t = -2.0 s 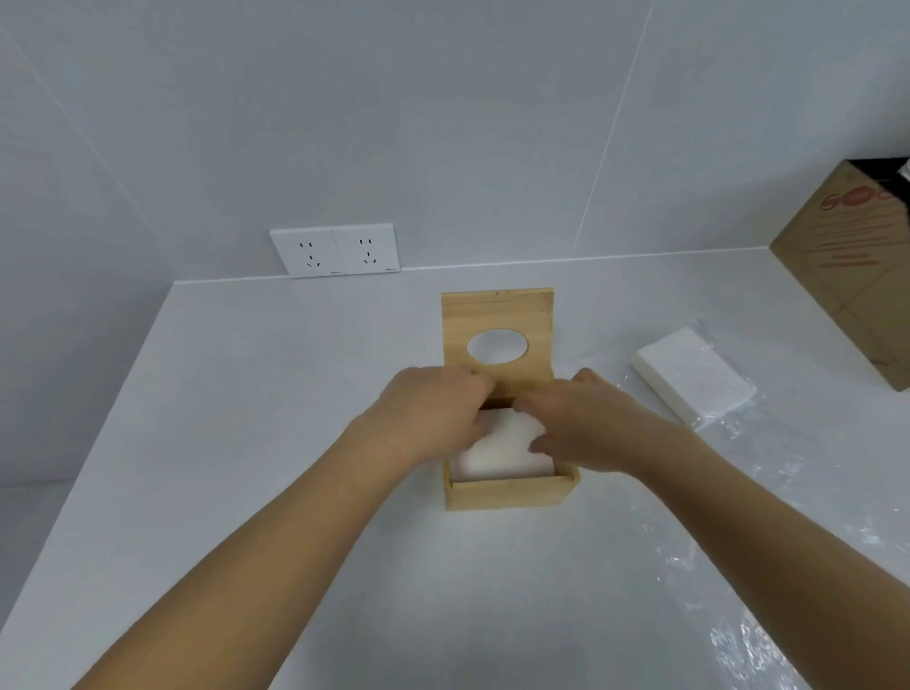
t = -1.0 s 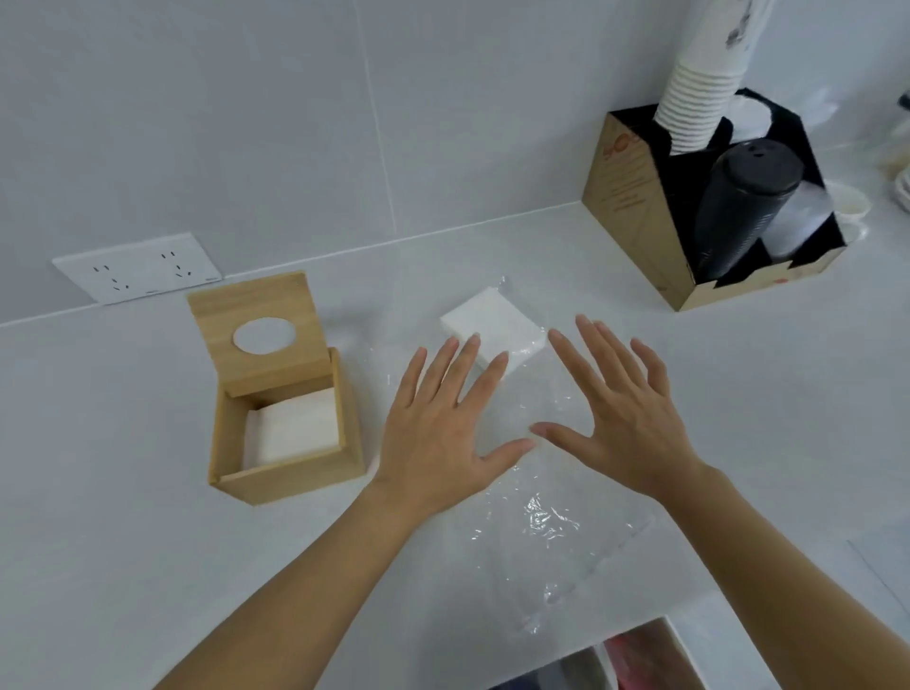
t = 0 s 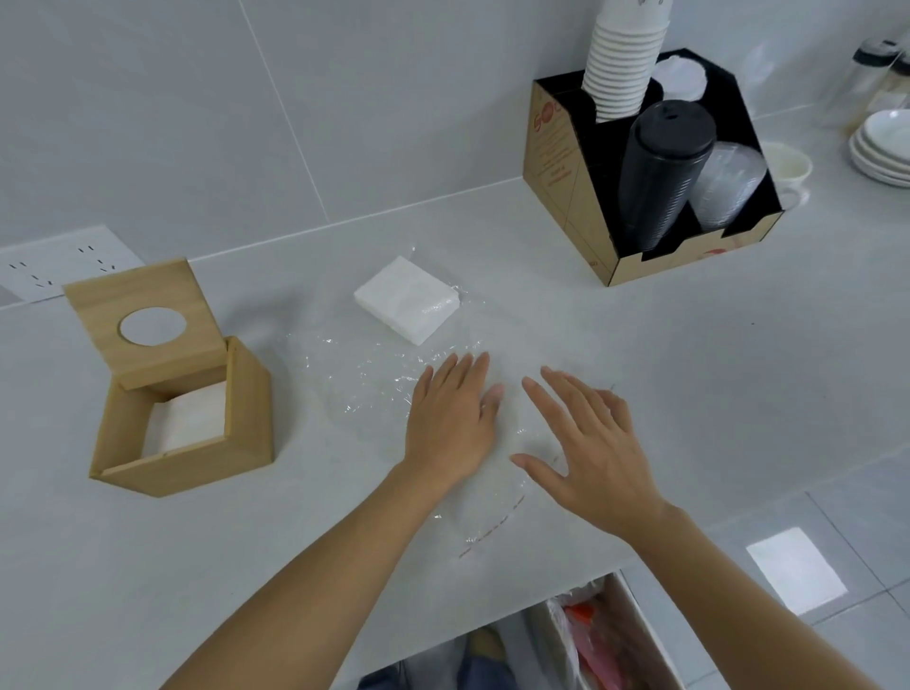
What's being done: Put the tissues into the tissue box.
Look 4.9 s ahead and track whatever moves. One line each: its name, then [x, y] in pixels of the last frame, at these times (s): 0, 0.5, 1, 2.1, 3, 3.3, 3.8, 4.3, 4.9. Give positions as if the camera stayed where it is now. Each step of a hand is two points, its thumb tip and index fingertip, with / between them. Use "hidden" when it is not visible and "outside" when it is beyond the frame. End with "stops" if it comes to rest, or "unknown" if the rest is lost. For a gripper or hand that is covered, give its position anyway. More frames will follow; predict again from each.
white tissue stack: [407, 299] [407, 299] [407, 299] [430, 319] [446, 341] [493, 377] [521, 392] [645, 387] [519, 312]
clear plastic packaging bag: [441, 405] [468, 427] [468, 440] [432, 418] [423, 423] [431, 424] [436, 392] [443, 378] [458, 374]
left hand: [494, 381]/[484, 344] [530, 392]/[518, 356] [453, 322]/[444, 307] [405, 306]/[406, 288] [384, 320]/[392, 303] [392, 313]/[393, 288] [464, 345]/[464, 311] [463, 332]/[452, 299] [446, 254]/[457, 291]
right hand: [513, 445]/[528, 380] [494, 420]/[488, 396] [456, 366]/[475, 370] [430, 314]/[442, 326] [450, 342]/[453, 323] [500, 380]/[505, 355] [532, 395]/[536, 376] [642, 388]/[670, 379] [535, 325]/[536, 300]

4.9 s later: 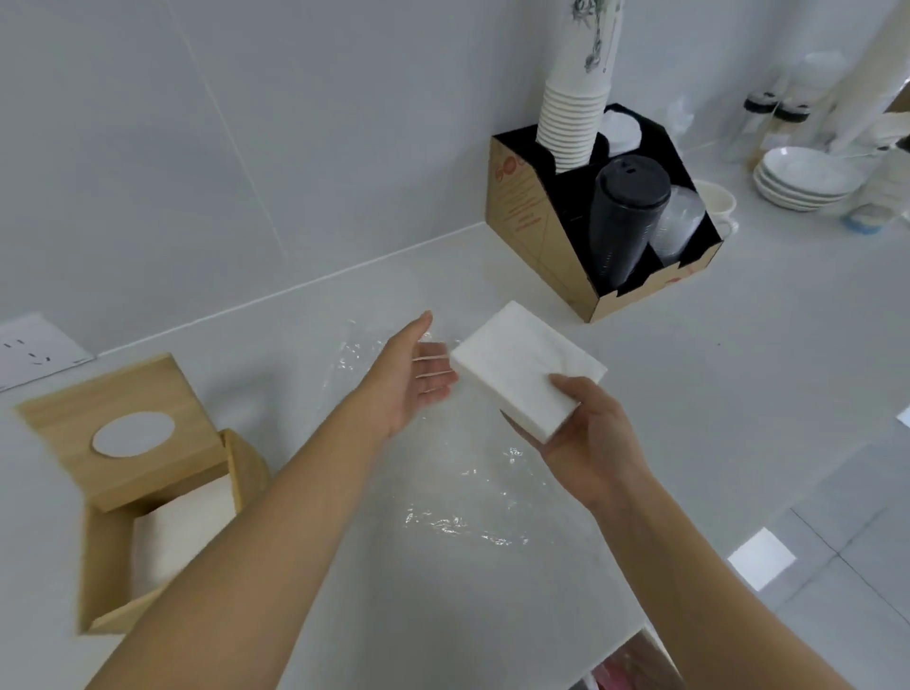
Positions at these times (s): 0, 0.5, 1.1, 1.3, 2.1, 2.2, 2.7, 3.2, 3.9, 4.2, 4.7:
white tissue stack: [525, 368] [338, 445] [154, 481] [114, 504] [115, 528] [119, 528] [130, 535] [134, 539] [135, 544] [133, 544] [125, 550]
left hand: [435, 316]/[450, 350] [300, 387]/[331, 415] [122, 457]/[146, 447] [80, 476]/[104, 474] [56, 515]/[71, 522] [58, 516]/[70, 522] [72, 527]/[61, 539] [83, 527]/[69, 533] [77, 533]/[84, 512] [76, 525]/[85, 505] [85, 525]/[89, 499]
right hand: [545, 380]/[538, 354] [363, 443]/[343, 425] [211, 461]/[197, 455] [190, 472]/[178, 475] [184, 474]/[178, 487] [186, 474]/[189, 484] [192, 484]/[224, 483] [185, 485]/[204, 461] [191, 482]/[188, 460] [191, 478]/[186, 464] [201, 478]/[153, 497]

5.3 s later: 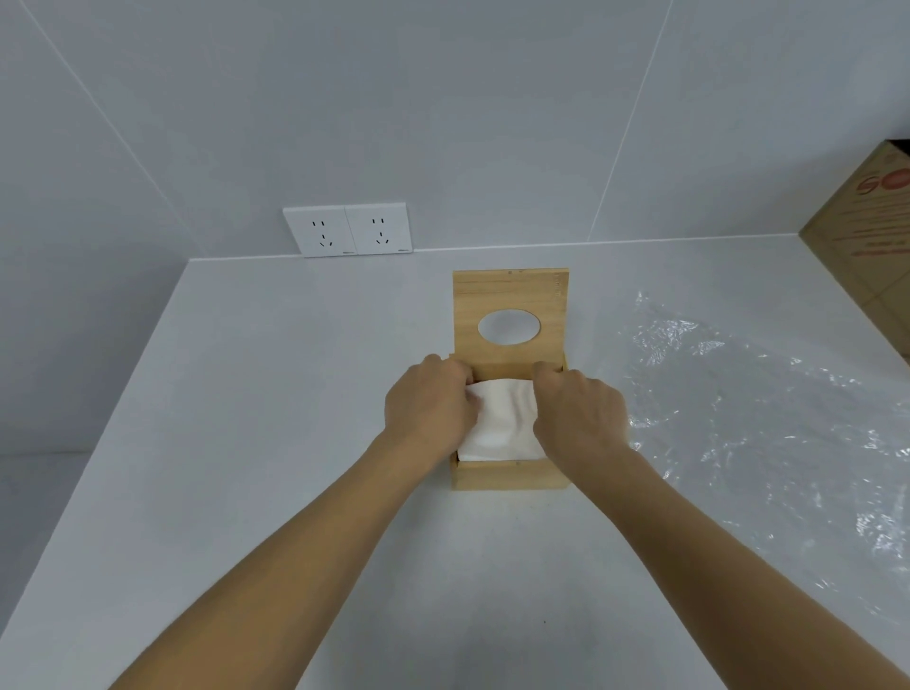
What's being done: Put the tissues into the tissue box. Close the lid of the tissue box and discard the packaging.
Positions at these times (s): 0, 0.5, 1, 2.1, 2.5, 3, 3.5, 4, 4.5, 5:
wooden tissue box lid: [509, 326] [509, 326] [509, 326] [509, 326] [509, 326] [509, 326] [512, 324] [510, 331] [518, 374] [512, 403]
left hand: [460, 385]/[461, 397] [470, 368]/[441, 369] [480, 441]/[477, 421] [472, 421]/[482, 398] [466, 414]/[484, 396] [430, 317]/[423, 303] [455, 376]/[474, 337] [451, 377]/[474, 348] [489, 357]/[496, 368] [498, 449]/[481, 358]
right hand: [564, 398]/[552, 394] [563, 404]/[545, 369] [555, 443]/[550, 423] [554, 408]/[544, 412] [565, 417]/[549, 419] [568, 349]/[578, 317] [552, 365]/[540, 328] [552, 367]/[543, 349] [559, 354]/[519, 371] [543, 427]/[525, 365]

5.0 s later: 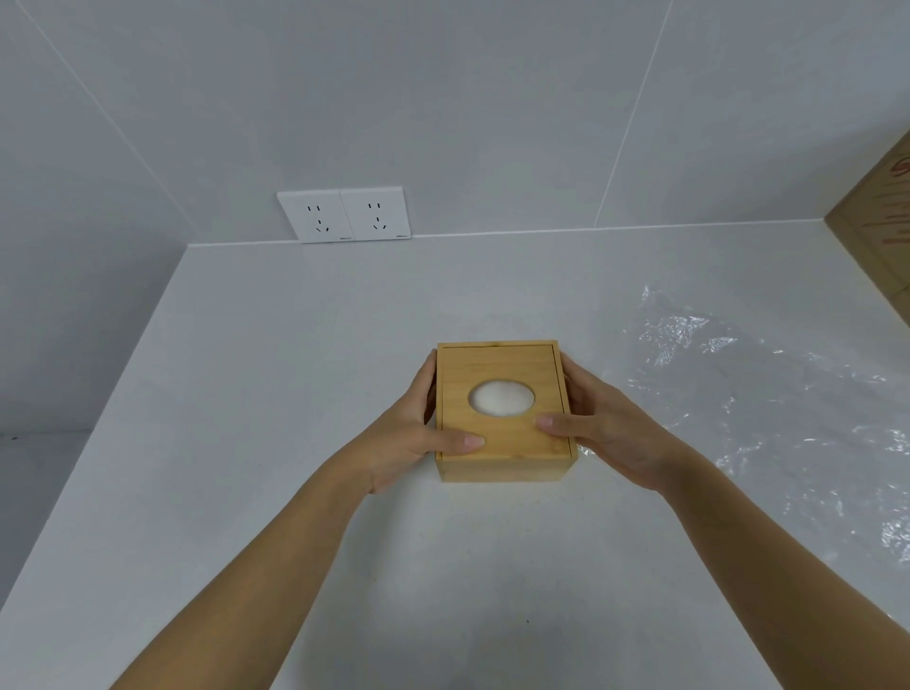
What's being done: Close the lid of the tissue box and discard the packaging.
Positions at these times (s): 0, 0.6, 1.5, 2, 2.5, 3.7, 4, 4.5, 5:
clear plastic packaging bag: [779, 438] [779, 438] [779, 438] [774, 431] [905, 470] outside outside outside hidden
left hand: [485, 446]/[473, 350] [474, 363]/[424, 305] [789, 453]/[729, 345] [691, 412]/[685, 404] [907, 455]/outside outside outside outside outside
right hand: [532, 424]/[517, 358] [538, 416]/[562, 332] [827, 476]/[895, 374] [793, 483]/[852, 392] [834, 484]/[884, 430] outside outside outside outside

